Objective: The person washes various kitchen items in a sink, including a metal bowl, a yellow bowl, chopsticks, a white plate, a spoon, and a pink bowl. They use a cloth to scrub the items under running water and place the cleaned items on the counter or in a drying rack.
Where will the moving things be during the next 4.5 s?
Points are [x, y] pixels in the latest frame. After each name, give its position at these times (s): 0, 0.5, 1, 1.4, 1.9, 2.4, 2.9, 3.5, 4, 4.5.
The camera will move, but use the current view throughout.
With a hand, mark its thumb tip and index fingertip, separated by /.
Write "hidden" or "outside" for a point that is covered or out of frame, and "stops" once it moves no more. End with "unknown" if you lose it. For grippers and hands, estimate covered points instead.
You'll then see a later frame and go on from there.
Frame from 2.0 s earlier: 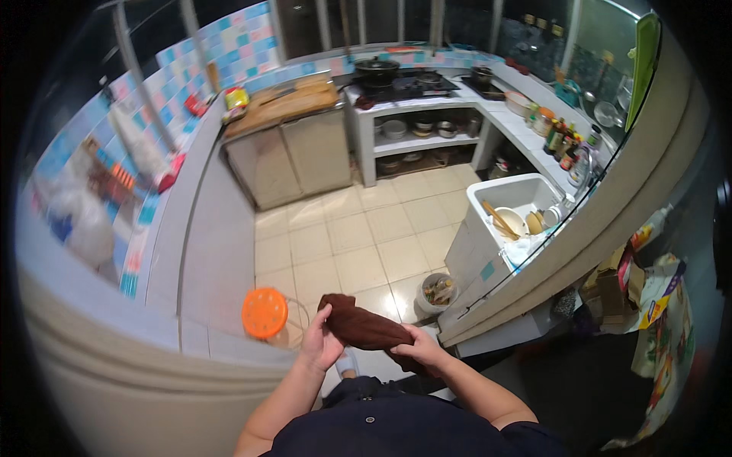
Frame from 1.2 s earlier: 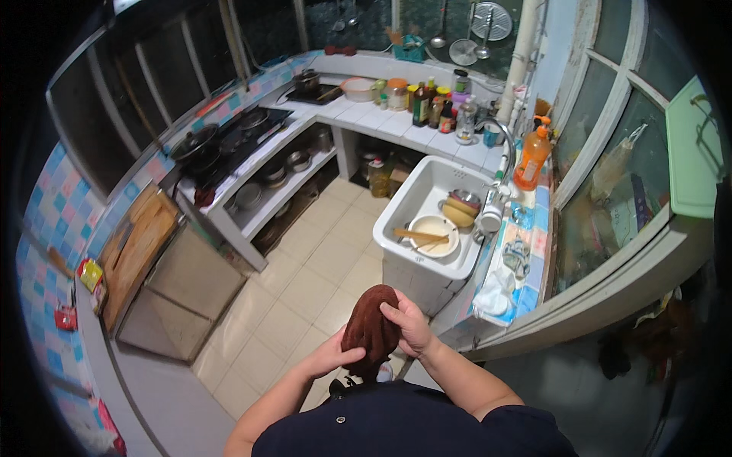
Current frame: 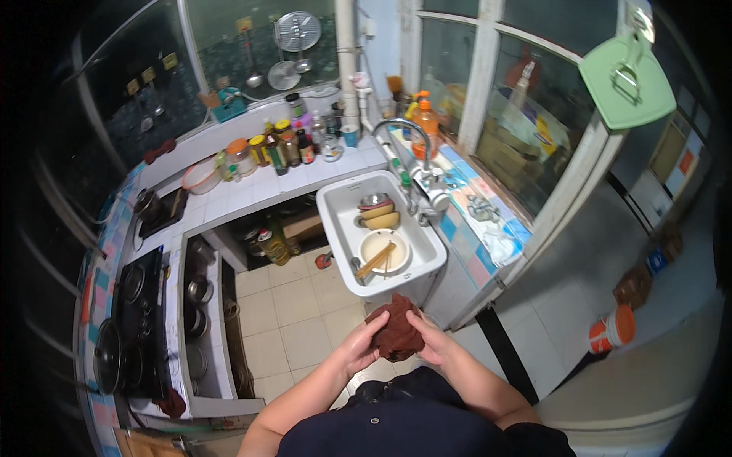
brown cloth: [396, 328] [465, 284] [487, 194] stops
left hand: [384, 311]/[398, 310] [376, 308]/[382, 303] [387, 282]/[390, 279] [369, 267]/[374, 267] [277, 260]/[280, 260] [295, 227]/[298, 228] [363, 176]/[368, 179] [387, 188]/[391, 197] [369, 213]/[377, 213] [358, 233]/[365, 232]
right hand: [410, 311]/[398, 303] [489, 260]/[471, 261] [504, 197]/[514, 173] [489, 212]/[494, 197] [413, 212]/[418, 218] [437, 193]/[449, 186] [427, 191]/[430, 188] [379, 182]/[376, 178] [372, 206]/[368, 204] [398, 229]/[398, 229]

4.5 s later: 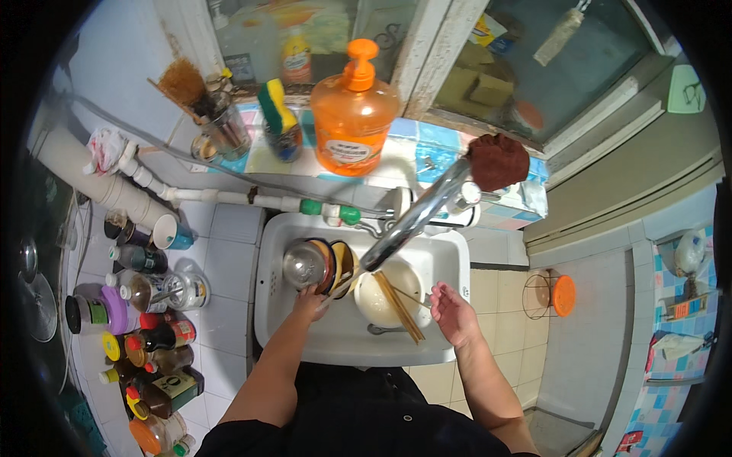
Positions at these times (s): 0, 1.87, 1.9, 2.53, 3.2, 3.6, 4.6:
pale striped dishcloth: hidden [518, 184] [520, 187] [373, 288] [342, 263] [325, 256] [283, 213]
steel bowl with pink outside: [305, 264] [316, 295] [315, 297] hidden hidden hidden [310, 300]
left hand: [326, 307]/[324, 294] [314, 328]/[313, 324] [315, 327]/[313, 323] [348, 272]/[368, 261] [345, 256]/[325, 230] [326, 244]/[320, 234] [240, 162]/[261, 157]
right hand: [448, 288]/[440, 285] [522, 153]/[517, 156] [528, 149]/[520, 153] [388, 250]/[374, 250] [353, 234]/[325, 238] [345, 234]/[316, 237] [349, 271]/[333, 218]

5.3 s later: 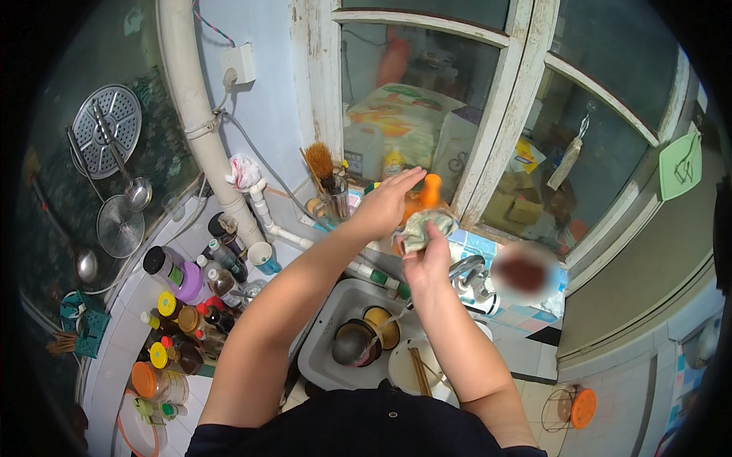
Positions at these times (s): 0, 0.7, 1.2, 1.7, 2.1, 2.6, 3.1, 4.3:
pale striped dishcloth: [423, 228] [427, 218] [364, 311] [323, 345] [328, 355] [356, 370] [384, 369] [403, 368]
left hand: [397, 197]/[423, 174] [413, 192]/[436, 184] [365, 284]/[376, 282] [307, 335]/[318, 334] [312, 346]/[322, 345] [346, 361]/[354, 360] [376, 357]/[384, 354] [342, 355]/[333, 339]
right hand: [432, 223]/[424, 218] [446, 213]/[429, 196] [380, 285]/[354, 293] [498, 306]/[501, 294] [501, 295]/[503, 294] [493, 308]/[493, 313] [438, 346]/[439, 338] [407, 372]/[408, 357]

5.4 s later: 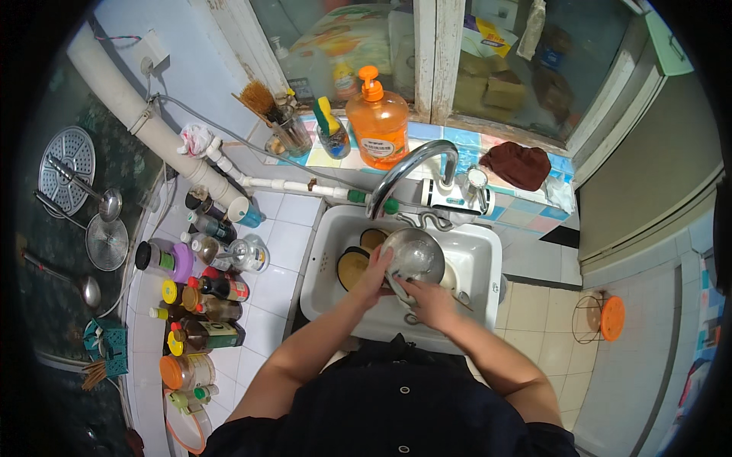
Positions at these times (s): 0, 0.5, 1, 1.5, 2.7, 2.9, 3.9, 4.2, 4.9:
pale striped dishcloth: [401, 290] [431, 267] [414, 265] [413, 285] [407, 243] [378, 244] [391, 279] [407, 286] [427, 312]
steel bowl with pink outside: [413, 258] [434, 276] [439, 264] [418, 254] [384, 254] [380, 272] [290, 231] [281, 234] [281, 234]
yellow enamel bowl with dark rim: [356, 270] [356, 270] [356, 270] [356, 270] [356, 270] [356, 270] [356, 270] [356, 270] [369, 279]
left hand: [389, 249]/[391, 248] [411, 240]/[422, 256] [406, 244]/[424, 262] [391, 237]/[400, 240] [373, 252]/[378, 250] [378, 258]/[383, 250] [303, 259]/[306, 247] [311, 258]/[314, 241] [357, 282]/[361, 271]
right hand: [414, 304]/[399, 283] [440, 261]/[432, 256] [414, 266]/[413, 247] [415, 304]/[407, 287] [398, 246]/[404, 227] [376, 256]/[375, 237] [392, 271]/[386, 267] [411, 277]/[406, 273] [429, 307]/[427, 302]

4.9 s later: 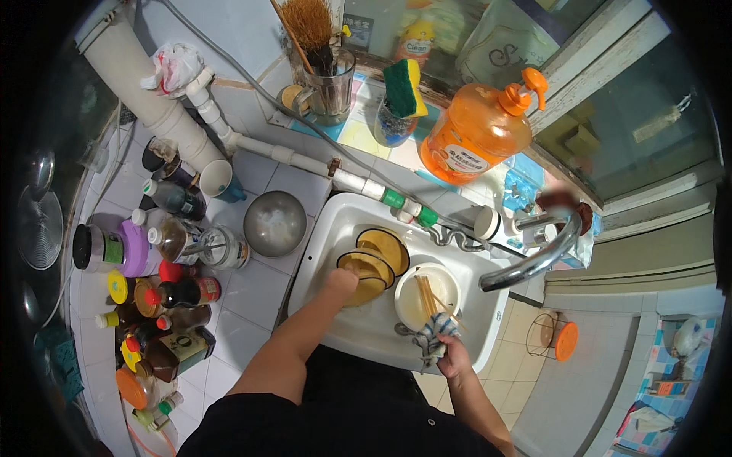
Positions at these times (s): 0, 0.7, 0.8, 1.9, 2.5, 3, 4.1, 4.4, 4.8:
pale striped dishcloth: [436, 337] [440, 301] [449, 288] [437, 309] [431, 269] [456, 261] [400, 276] [402, 293] [404, 321]
yellow enamel bowl with dark rim: [363, 280] [426, 299] [449, 286] [449, 311] [420, 309] [447, 312] [248, 313] stops
yellow enamel bowl with dark rim: [373, 260] [373, 260] [373, 260] [373, 260] [373, 260] [373, 260] [373, 260] [362, 272] [370, 296]
left hand: [347, 280]/[353, 268] [392, 284]/[388, 281] [417, 287]/[408, 274] [396, 304]/[400, 295] [375, 308]/[375, 299] [411, 326]/[409, 318] [260, 332]/[263, 333] [295, 355]/[298, 352] [357, 313]/[340, 304]
right hand: [440, 333]/[435, 325] [451, 328]/[448, 318] [459, 314]/[454, 310] [442, 340]/[429, 328] [446, 282]/[442, 258] [464, 270]/[448, 252] [388, 275]/[396, 265] [382, 271]/[389, 271] [388, 302]/[381, 302]

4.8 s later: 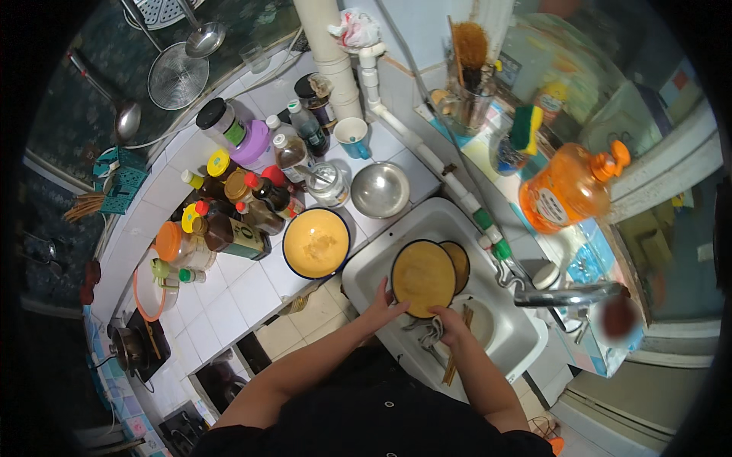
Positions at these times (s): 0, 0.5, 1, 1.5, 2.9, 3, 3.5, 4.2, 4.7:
pale striped dishcloth: [433, 331] [464, 312] [439, 320] [447, 309] [487, 314] [505, 285] [467, 317] [468, 312] hidden
yellow enamel bowl with dark rim: [423, 278] [455, 316] [473, 329] [462, 303] [469, 291] [478, 316] [472, 288] [314, 248] [315, 244]
left hand: [401, 299]/[391, 285] [434, 299]/[426, 287] [437, 291]/[451, 303] [427, 283]/[438, 278] [454, 335]/[460, 322] [462, 329]/[465, 322] [463, 321]/[471, 311] [325, 283]/[324, 280] [330, 304]/[333, 287]
right hand: [430, 307]/[424, 305] [462, 328]/[464, 305] [438, 359]/[430, 334] [439, 342]/[436, 319] [484, 308]/[485, 297] [497, 290]/[502, 275] [480, 295]/[466, 285] [470, 299]/[473, 291] [461, 279]/[472, 281]

